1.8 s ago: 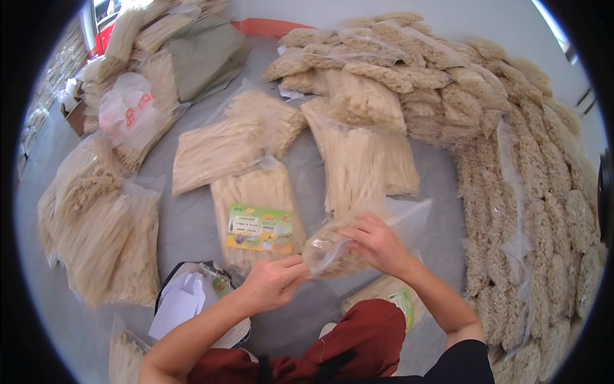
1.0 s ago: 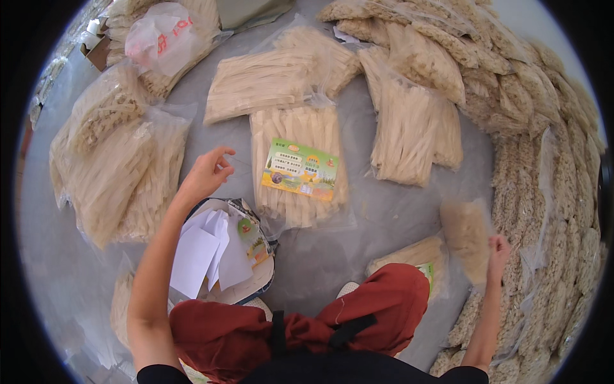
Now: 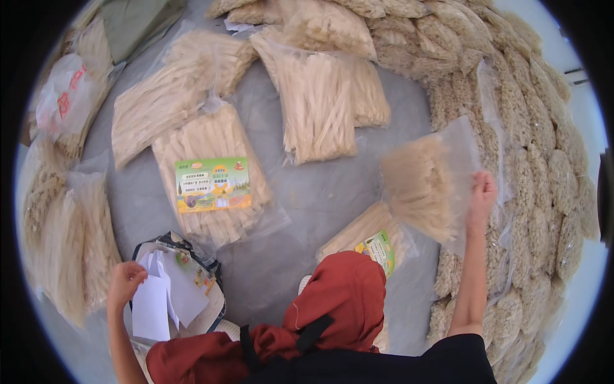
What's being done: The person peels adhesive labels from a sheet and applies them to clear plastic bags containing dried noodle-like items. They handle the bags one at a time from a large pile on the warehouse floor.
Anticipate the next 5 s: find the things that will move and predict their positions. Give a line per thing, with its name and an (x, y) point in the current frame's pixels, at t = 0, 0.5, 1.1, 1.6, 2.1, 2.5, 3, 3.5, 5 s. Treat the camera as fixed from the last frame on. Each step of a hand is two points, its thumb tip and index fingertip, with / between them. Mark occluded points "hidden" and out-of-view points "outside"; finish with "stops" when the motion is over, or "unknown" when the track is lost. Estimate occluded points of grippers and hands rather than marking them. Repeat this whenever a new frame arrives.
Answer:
clear bag of dried noodles: (427, 187) (331, 180) (266, 192) (259, 235) (274, 235) stops
left hand: (145, 279)/(145, 271) (178, 307)/(148, 279) (192, 267)/(193, 260) (198, 266)/(192, 251) (184, 276)/(186, 273) (175, 251)/(179, 251) (187, 248)/(181, 232) (194, 244)/(192, 248) (209, 237)/(214, 237)
right hand: (479, 173)/(473, 177) (443, 125)/(432, 132) (331, 211)/(338, 218) (296, 288)/(285, 283) (251, 286)/(241, 275) (184, 262)/(192, 254) (209, 251)/(207, 246) (217, 247)/(218, 244) (215, 241)/(221, 235)

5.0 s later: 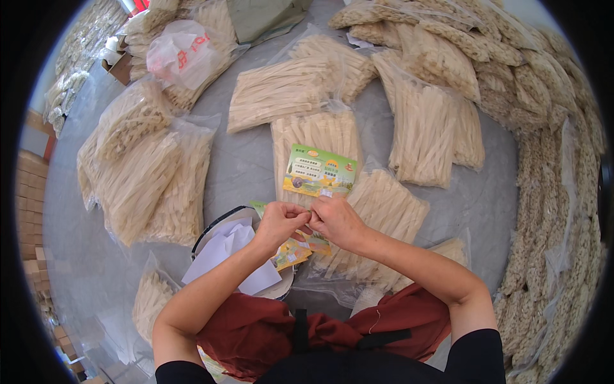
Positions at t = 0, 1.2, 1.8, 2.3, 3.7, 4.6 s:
green and yellow adhesive label: (293, 242) (358, 165) (397, 233) (390, 233) (391, 227) (391, 227)
green and yellow adhesive label: hidden (289, 244) (289, 244) (289, 244) (282, 236) (294, 223)
white label backing sheets: hidden hidden (341, 219) (298, 202) (267, 304) (266, 235)
left hand: (309, 214)/(312, 216) (345, 197)/(357, 201) (319, 200)/(320, 199) (272, 186)/(272, 187) (286, 258)/(287, 258) (261, 207)/(260, 190)
right hand: (312, 219)/(320, 216) (403, 181)/(399, 170) (413, 248)/(413, 242) (407, 245)/(427, 228) (303, 233)/(311, 229) (308, 209)/(303, 196)

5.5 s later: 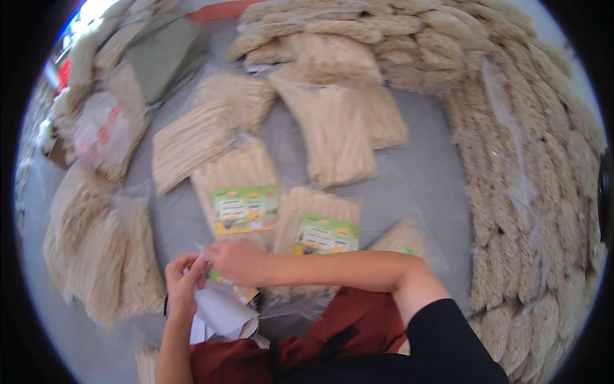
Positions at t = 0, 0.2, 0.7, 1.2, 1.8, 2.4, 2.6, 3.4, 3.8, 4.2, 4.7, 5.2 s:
green and yellow adhesive label: (230, 280) (211, 273) (204, 282) (201, 283) (212, 272) (220, 241) (217, 257) (349, 132) (348, 131) (344, 124) (340, 134) (334, 126)
white label backing sheets: (223, 309) (225, 309) (228, 310) (229, 308) (226, 309) (221, 305) (182, 299) (206, 219) (205, 221) (211, 235) (204, 247) (203, 248)
left hand: (204, 259)/(207, 261) (215, 257)/(220, 255) (220, 257)/(224, 258) (219, 256)/(223, 258) (213, 261)/(219, 260) (220, 266)/(221, 261) (181, 273)/(178, 248) (184, 235)/(187, 238) (182, 243)/(185, 247) (187, 246)/(186, 250) (181, 257)/(182, 259) (180, 259)/(183, 254)
right hand: (218, 267)/(217, 259) (221, 252)/(220, 251) (225, 259)/(229, 252) (224, 259)/(229, 252) (230, 238)/(232, 243) (231, 263)/(220, 250) (238, 271)/(231, 265) (366, 139)/(371, 140) (352, 142)/(370, 137) (311, 153)/(308, 133) (354, 145)/(372, 137) (313, 149)/(310, 127)

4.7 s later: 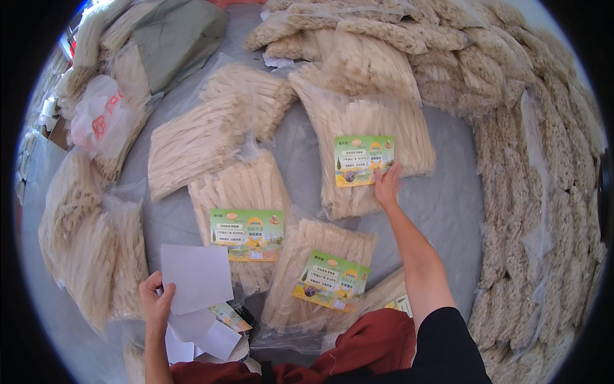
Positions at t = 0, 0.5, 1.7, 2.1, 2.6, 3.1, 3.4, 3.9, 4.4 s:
clear bag of dried noodles: (197, 144) (197, 144) (197, 144) (198, 144) (183, 202) (218, 231) stops
green and yellow adhesive label: (365, 160) (365, 160) (349, 173) stops
green and yellow adhesive label: (230, 317) (230, 317) (230, 317) (230, 317) (230, 317) (230, 317) (226, 311) (208, 313) (188, 306)
white label backing sheets: (196, 278) (193, 284) (166, 343) (159, 347) (176, 343) (178, 347) (175, 351) (207, 369) (203, 362)
left hand: (170, 287)/(171, 289) (168, 295)/(171, 289) (138, 298)/(137, 297) (135, 317)/(132, 318) (175, 331)/(189, 319) (183, 323)/(197, 319) (188, 311)/(185, 292) (190, 317)/(197, 318) (198, 321)/(203, 317)
right hand: (376, 168)/(397, 161) (330, 169)/(329, 143) (274, 174)/(276, 156) (260, 144)/(258, 144) (271, 187)/(261, 175) (246, 309)/(252, 304) (222, 295)/(223, 290) (213, 316)/(196, 310) (204, 319)/(202, 316)

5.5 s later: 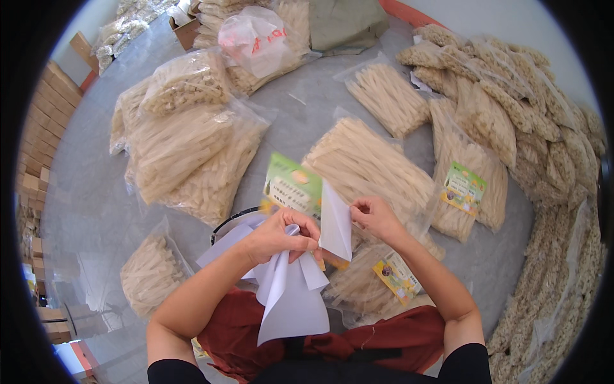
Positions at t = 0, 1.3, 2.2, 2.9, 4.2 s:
clear bag of dried noodles: (369, 173) (369, 173) (369, 173) (369, 173) (335, 198)
green and yellow adhesive label: (305, 202) (367, 169) (360, 174) (362, 179) (311, 177)
white label backing sheets: (291, 296) (313, 223) (303, 263) (320, 245) (280, 259)
left hand: (314, 242)/(317, 242) (296, 236)/(289, 236) (286, 262)/(278, 257) (293, 234)/(295, 234) (266, 220)/(273, 213)
right hand: (351, 214)/(349, 215) (385, 150)/(389, 149) (338, 205)/(331, 184) (391, 193)/(402, 172) (387, 226)/(385, 218)

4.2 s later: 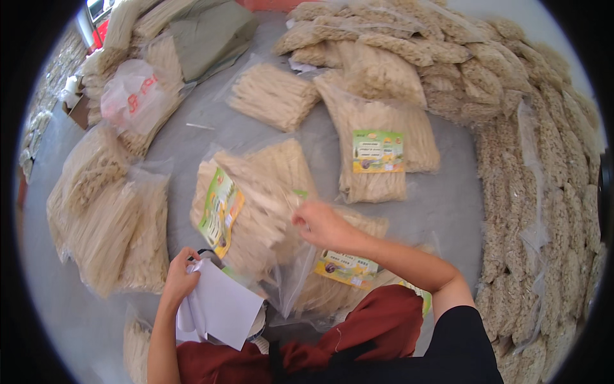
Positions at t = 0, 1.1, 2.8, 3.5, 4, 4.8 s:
clear bag of dried noodles: (249, 221) (233, 230) stops
clear bag of dried noodles: (372, 146) (366, 153) (316, 178) stops
green and yellow adhesive label: (378, 152) (375, 162) (330, 172) stops
green and yellow adhesive label: (221, 211) (223, 229) stops
white label backing sheets: (223, 302) (203, 320) (170, 319) (171, 315) (177, 320) (139, 331)
stack of green and yellow labels: hidden hidden (227, 281) (216, 286) (217, 297) (206, 287)
left hand: (194, 273)/(197, 264) (191, 290)/(181, 296) (169, 291)/(174, 282) (172, 287)/(177, 280) (190, 289)/(193, 278) (117, 295)/(116, 294)
right hand: (303, 230)/(298, 222) (344, 116)/(350, 117) (222, 294)/(221, 290) (207, 300)/(208, 300) (212, 285)/(207, 278) (229, 289)/(224, 283)

